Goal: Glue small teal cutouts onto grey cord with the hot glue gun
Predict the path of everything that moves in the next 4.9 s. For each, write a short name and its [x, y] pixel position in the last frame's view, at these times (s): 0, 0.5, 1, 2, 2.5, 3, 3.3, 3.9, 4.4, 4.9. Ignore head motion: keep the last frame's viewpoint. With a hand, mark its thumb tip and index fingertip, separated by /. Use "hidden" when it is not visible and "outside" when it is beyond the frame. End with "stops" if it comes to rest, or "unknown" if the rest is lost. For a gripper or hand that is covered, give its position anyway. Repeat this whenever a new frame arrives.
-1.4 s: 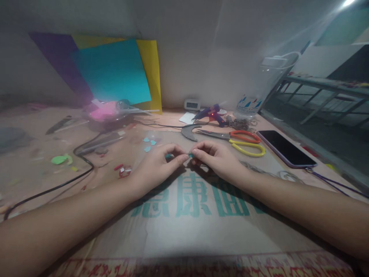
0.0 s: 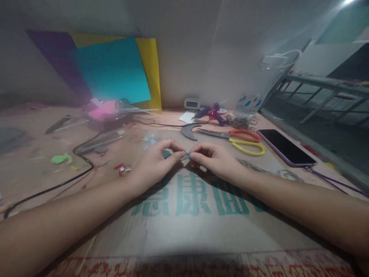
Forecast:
left hand: [185, 151]/[182, 155] [184, 152]/[182, 155] [186, 155]/[184, 157] [185, 155]/[183, 162] [186, 158]/[184, 165] [187, 155]/[188, 166] stops
right hand: [188, 155]/[190, 159] [188, 157]/[190, 161] [191, 153]/[193, 157] [191, 152]/[188, 155] [189, 154]/[190, 159] [190, 150]/[190, 151] [195, 145]/[200, 150] [193, 150]/[194, 154] [193, 147]/[193, 157] [188, 151]/[191, 157]

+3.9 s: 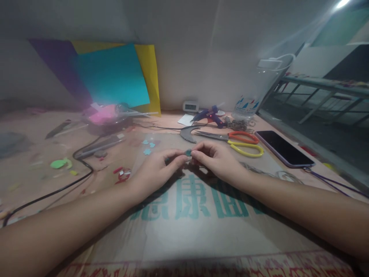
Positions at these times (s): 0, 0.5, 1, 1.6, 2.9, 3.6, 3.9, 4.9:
blue hot glue gun: [208, 114] [208, 114] [208, 114] [208, 114] [208, 114] [220, 106] [221, 115] [221, 153]
right hand: [191, 153]/[193, 157] [191, 150]/[192, 159] [187, 154]/[190, 160] [189, 154]/[191, 157] [219, 120]/[223, 113] [217, 117]/[222, 119] [217, 131]/[214, 134] [214, 163]/[213, 153]

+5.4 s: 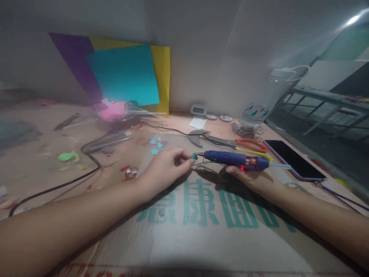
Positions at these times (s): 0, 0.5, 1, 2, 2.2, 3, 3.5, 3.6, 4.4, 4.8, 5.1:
blue hot glue gun: [238, 160] [238, 160] [237, 162] [254, 127] [229, 112] [217, 118] stops
left hand: [193, 160]/[190, 166] [193, 161]/[191, 166] [193, 162]/[191, 166] [194, 159]/[189, 166] [194, 160]/[190, 165] [194, 159]/[190, 165] [193, 154]/[190, 160] [194, 155]/[191, 160] [194, 159]/[188, 162] [193, 153]/[189, 167] [191, 154]/[188, 161]
right hand: [222, 166]/[220, 162] [222, 168]/[218, 162] [224, 171]/[216, 156] [244, 131]/[233, 142] [224, 119]/[224, 120] unknown

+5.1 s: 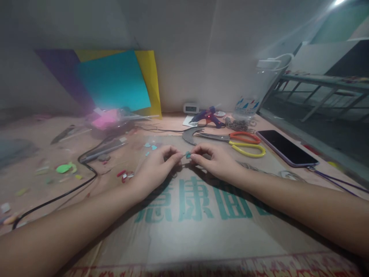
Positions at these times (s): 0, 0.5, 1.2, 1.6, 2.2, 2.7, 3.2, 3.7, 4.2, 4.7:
left hand: [183, 153]/[181, 160] [183, 157]/[183, 164] [185, 158]/[180, 162] [185, 154]/[187, 156] [184, 156]/[182, 163] [188, 161]/[185, 166] [189, 162]/[188, 166] [186, 163]/[187, 168] [187, 160]/[189, 166] [186, 158]/[185, 170]

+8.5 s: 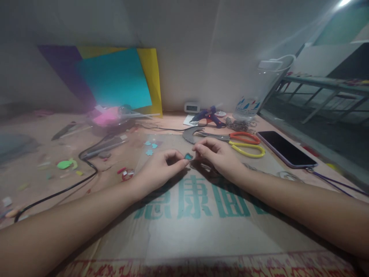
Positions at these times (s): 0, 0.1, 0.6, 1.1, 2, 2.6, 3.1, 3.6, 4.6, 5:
right hand: [195, 147]/[194, 153] [194, 149]/[194, 154] [195, 150]/[195, 152] [192, 153]/[192, 158] [193, 152]/[194, 156] [192, 154]/[192, 157] stops

